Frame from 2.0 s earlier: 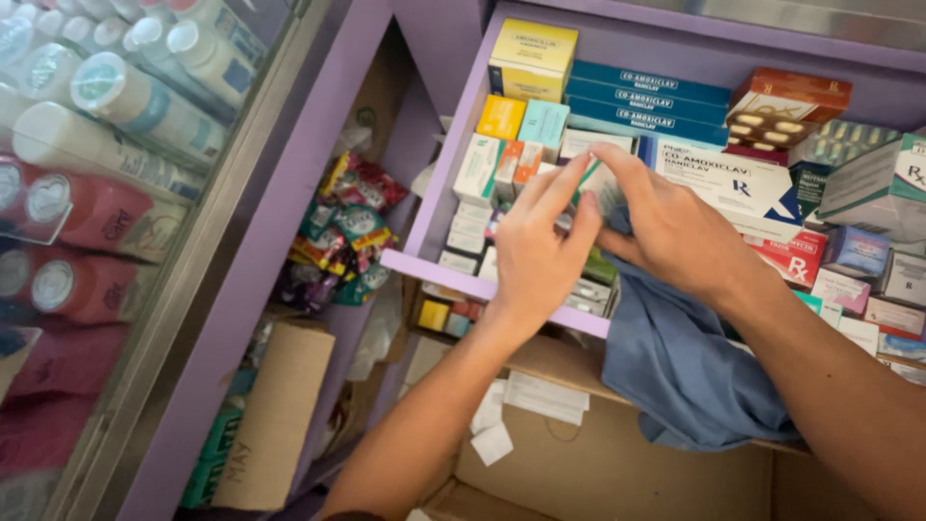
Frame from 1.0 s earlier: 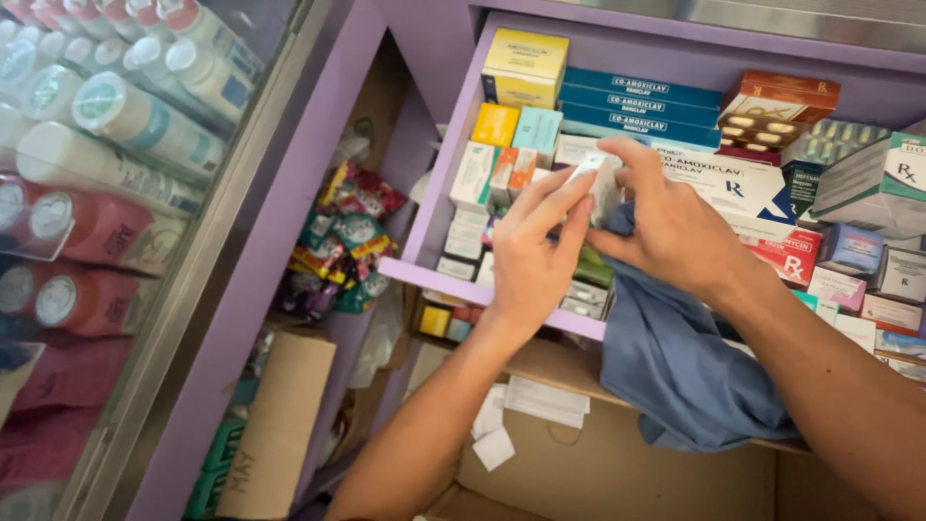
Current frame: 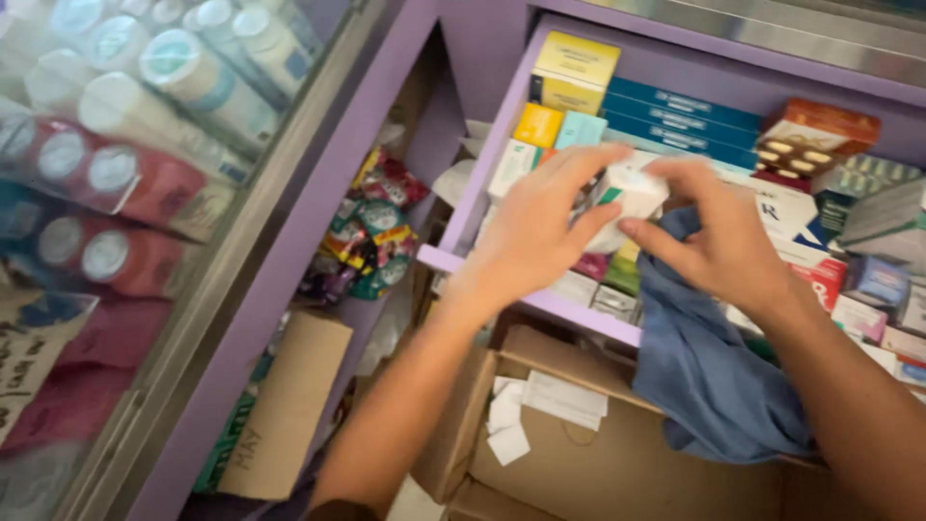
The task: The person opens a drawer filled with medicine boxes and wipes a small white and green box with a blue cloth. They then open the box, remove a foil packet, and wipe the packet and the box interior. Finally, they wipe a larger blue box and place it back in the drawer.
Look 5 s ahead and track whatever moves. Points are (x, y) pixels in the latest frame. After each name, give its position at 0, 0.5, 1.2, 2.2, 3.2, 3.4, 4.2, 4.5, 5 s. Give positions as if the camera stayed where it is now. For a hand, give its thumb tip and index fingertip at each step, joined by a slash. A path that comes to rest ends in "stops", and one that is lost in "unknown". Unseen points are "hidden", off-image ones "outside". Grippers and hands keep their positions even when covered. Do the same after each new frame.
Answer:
small white and green medicine box: (628, 200) (530, 220) (525, 190) (505, 248) (521, 270) (524, 268) hidden hidden hidden
blue cloth: (709, 369) (682, 348) (649, 320) (654, 342) (676, 376) (681, 387) (682, 354) (693, 361) (708, 352)
left hand: (617, 206)/(622, 152) (501, 216)/(518, 203) (474, 247)/(472, 250) (471, 246)/(467, 244) (491, 275)/(479, 279) (491, 270)/(484, 270) (489, 268)/(493, 267) (512, 244)/(511, 244) (674, 251)/(649, 237)
right hand: (628, 226)/(649, 169) (530, 240)/(540, 219) (535, 203)/(549, 177) (524, 256)/(535, 234) (535, 271)/(521, 271) (543, 278)/(530, 278) (567, 238)/(550, 204) (597, 236)/(593, 220) (665, 193)/(652, 144)

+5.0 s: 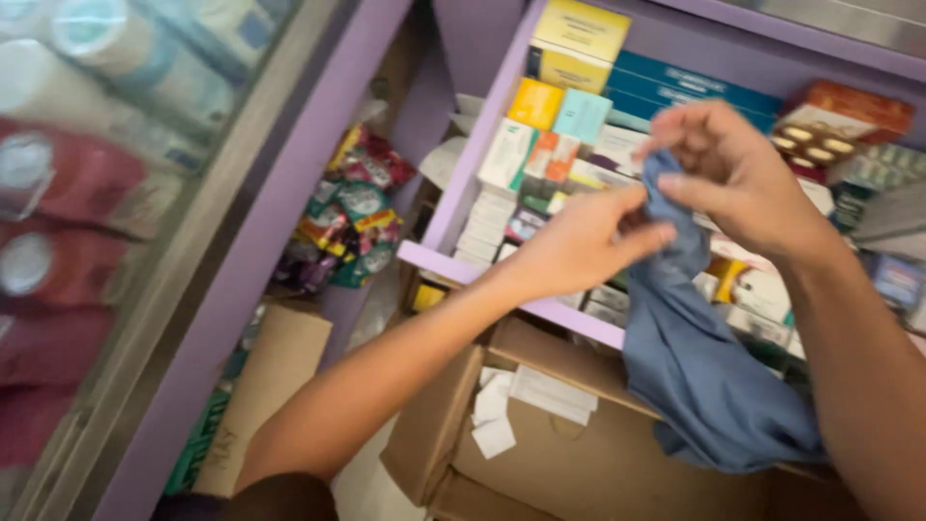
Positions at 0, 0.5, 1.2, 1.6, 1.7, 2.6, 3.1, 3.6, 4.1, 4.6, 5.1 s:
blue cloth: (697, 355) (723, 338) (748, 342) (745, 341) (742, 340) (751, 342) (773, 338) (753, 352) (742, 358) (737, 358) (733, 357)
large blue Co-Amoxiclav box: (697, 82) (697, 82) (697, 82) (697, 82) (697, 82) (697, 82) (697, 82) (697, 82) (713, 96) (699, 108) (704, 100)
left hand: (669, 249)/(643, 233) (668, 196)/(653, 203) (651, 111)/(695, 62) (585, 157)/(553, 145) (587, 163)/(560, 137) (596, 99)/(594, 93) (711, 142)/(728, 114) (725, 154)/(734, 90) (699, 112)/(727, 75) (698, 109)/(693, 84) (709, 111)/(709, 79)
right hand: (663, 188)/(652, 134) (680, 177)/(659, 167) (706, 171)/(687, 143) (693, 162)/(690, 123) (687, 165)/(682, 124) (737, 143)/(752, 97) (787, 127)/(809, 123) (777, 174)/(779, 125) (757, 181)/(767, 125) (747, 189)/(755, 149) (751, 190)/(753, 141)

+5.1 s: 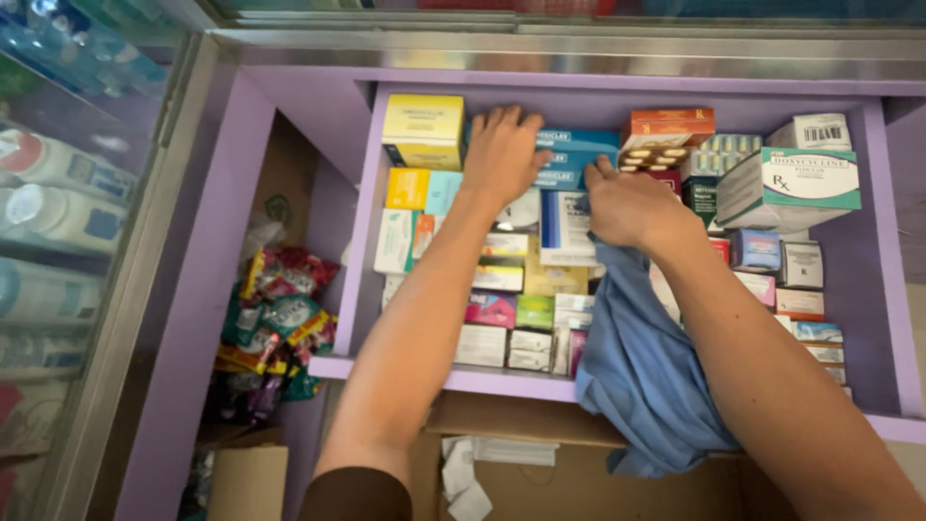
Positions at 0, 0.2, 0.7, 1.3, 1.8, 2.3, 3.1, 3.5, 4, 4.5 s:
blue cloth: (645, 362) (643, 362) (647, 341) (639, 351) (681, 321) (672, 304) (704, 299) (689, 309) (694, 310) (664, 326)
large blue Co-Amoxiclav box: (547, 140) (548, 139) (559, 138) (567, 140) (595, 100) (593, 117) (660, 114) (660, 69) (603, 133) (560, 119)
left hand: (547, 155)/(536, 130) (545, 150)/(539, 127) (556, 154)/(552, 125) (565, 165)/(553, 140) (556, 123)/(534, 78) (606, 146)/(585, 111) (601, 160)/(583, 123) (534, 111)/(495, 70) (604, 108)/(555, 110) (531, 60)/(508, 94)
right hand: (605, 210)/(594, 167) (605, 211)/(592, 171) (600, 170)/(607, 112) (595, 163)/(608, 126) (656, 128)/(664, 81) (649, 99)/(669, 91) (806, 43)/(777, 45) (852, 97)/(823, 76) (662, 106)/(689, 80) (603, 137)/(603, 108)

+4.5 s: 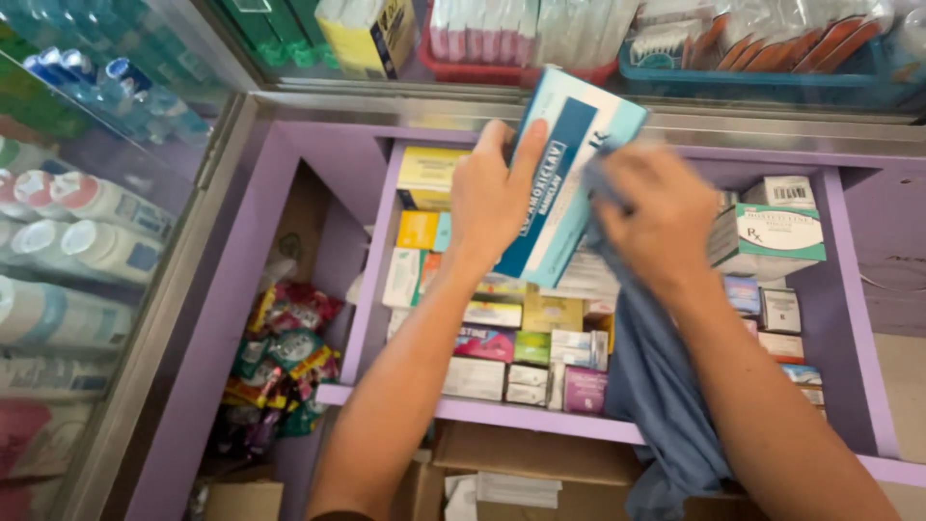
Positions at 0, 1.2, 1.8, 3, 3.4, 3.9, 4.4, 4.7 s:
blue cloth: (658, 362) outside stops
large blue Co-Amoxiclav box: (564, 177) (560, 236) (590, 218) (616, 343) (594, 399) (598, 387) (593, 411) (594, 405)
left hand: (540, 126)/(518, 152) (572, 183)/(548, 193) (633, 279)/(623, 137) (628, 421)/(716, 336) (623, 460)/(665, 399) (630, 449)/(647, 404) (593, 422)/(580, 437) (631, 462)/(615, 416)
right hand: (601, 192)/(602, 167) (616, 216)/(593, 162) (657, 188)/(636, 150) (692, 397)/(721, 322) (705, 431)/(671, 347) (647, 435)/(645, 344) (682, 454)/(704, 407) (699, 445)/(651, 439)

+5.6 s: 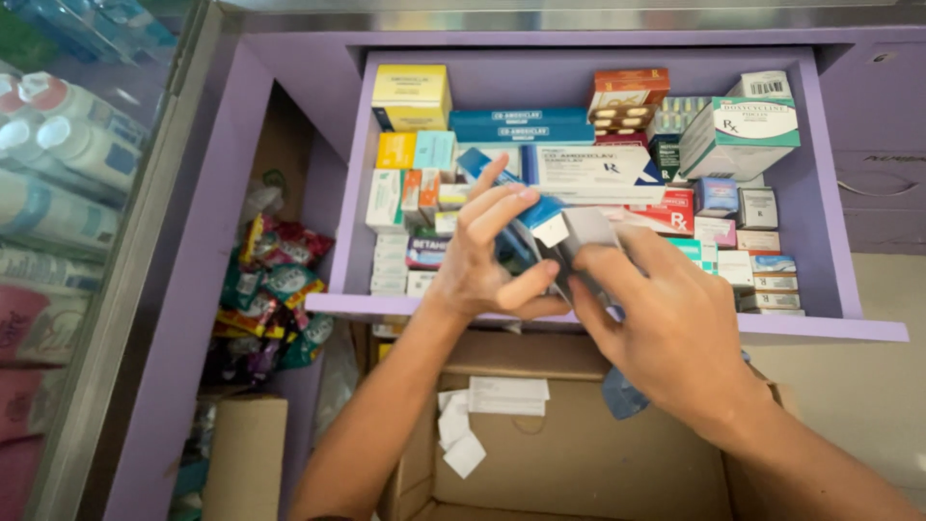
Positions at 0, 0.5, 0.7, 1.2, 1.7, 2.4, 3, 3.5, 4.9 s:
blue cloth: (625, 388) (625, 388) (625, 388) (625, 388) (625, 388) (625, 388) (625, 388) (625, 388) (668, 312)
large blue Co-Amoxiclav box: (527, 224) (519, 212) (518, 207) (506, 196) (507, 197) (466, 249) stops
silver foil packet: hidden (565, 260) (561, 251) (591, 250) (745, 149) (646, 204) (599, 178) (528, 211) (555, 298)
left hand: (570, 275)/(550, 263) (580, 272)/(550, 252) (582, 276)/(549, 259) (577, 259)/(535, 203) (573, 245)/(550, 160) (573, 237)/(604, 190) (523, 203)/(532, 188) (495, 211)/(501, 156) (549, 209)/(577, 213)
right hand: (575, 287)/(589, 263) (583, 280)/(574, 247) (575, 272)/(580, 253) (616, 278)/(631, 273) outside/(888, 138) (780, 158)/(752, 147) (662, 224)/(655, 208) (639, 237)/(600, 210) (562, 339)/(553, 305)

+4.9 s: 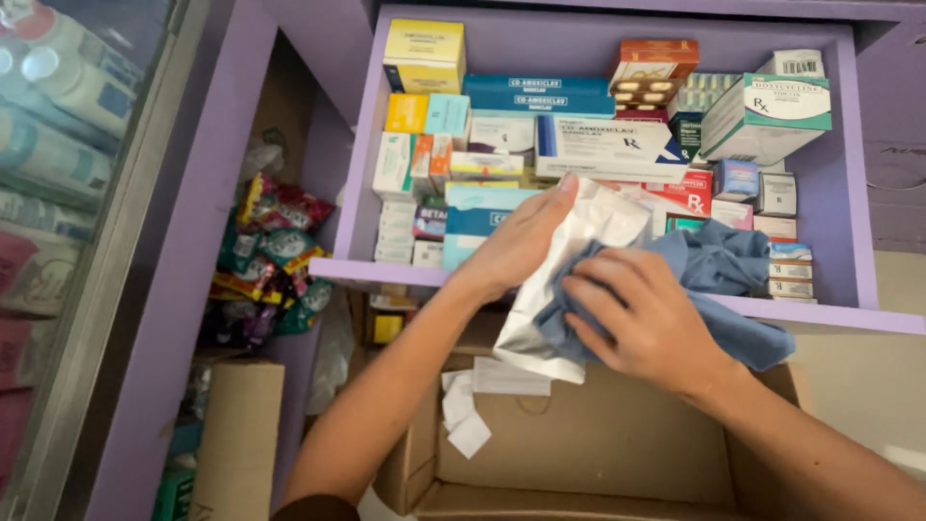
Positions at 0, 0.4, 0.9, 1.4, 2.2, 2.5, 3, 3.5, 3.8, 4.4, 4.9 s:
blue cloth: (694, 289) (713, 281) (714, 271) (711, 273) (705, 273) (709, 277) (689, 284) (675, 274) (678, 269) (689, 263) (691, 275)
silver foil packet: (567, 278) (560, 288) (550, 294) (553, 287) (570, 274) (567, 275) (561, 269) (556, 287) stops
left hand: (566, 184)/(592, 191) (565, 190)/(593, 216) (544, 181)/(600, 198) (565, 201)/(590, 216) (565, 189)/(560, 179) (574, 214)/(562, 169) (563, 205)/(549, 164) (578, 221)/(571, 180) (576, 218)/(568, 183) (574, 221)/(566, 186) (566, 209)/(563, 184)
right hand: (575, 318)/(569, 283) (577, 275)/(568, 241) (568, 272)/(574, 203) (598, 264)/(597, 209) (601, 267)/(608, 214) (601, 270)/(607, 225) (576, 317)/(559, 296) (578, 287)/(572, 265) (607, 250)/(623, 223) (605, 257)/(615, 234) (587, 301)/(591, 285)

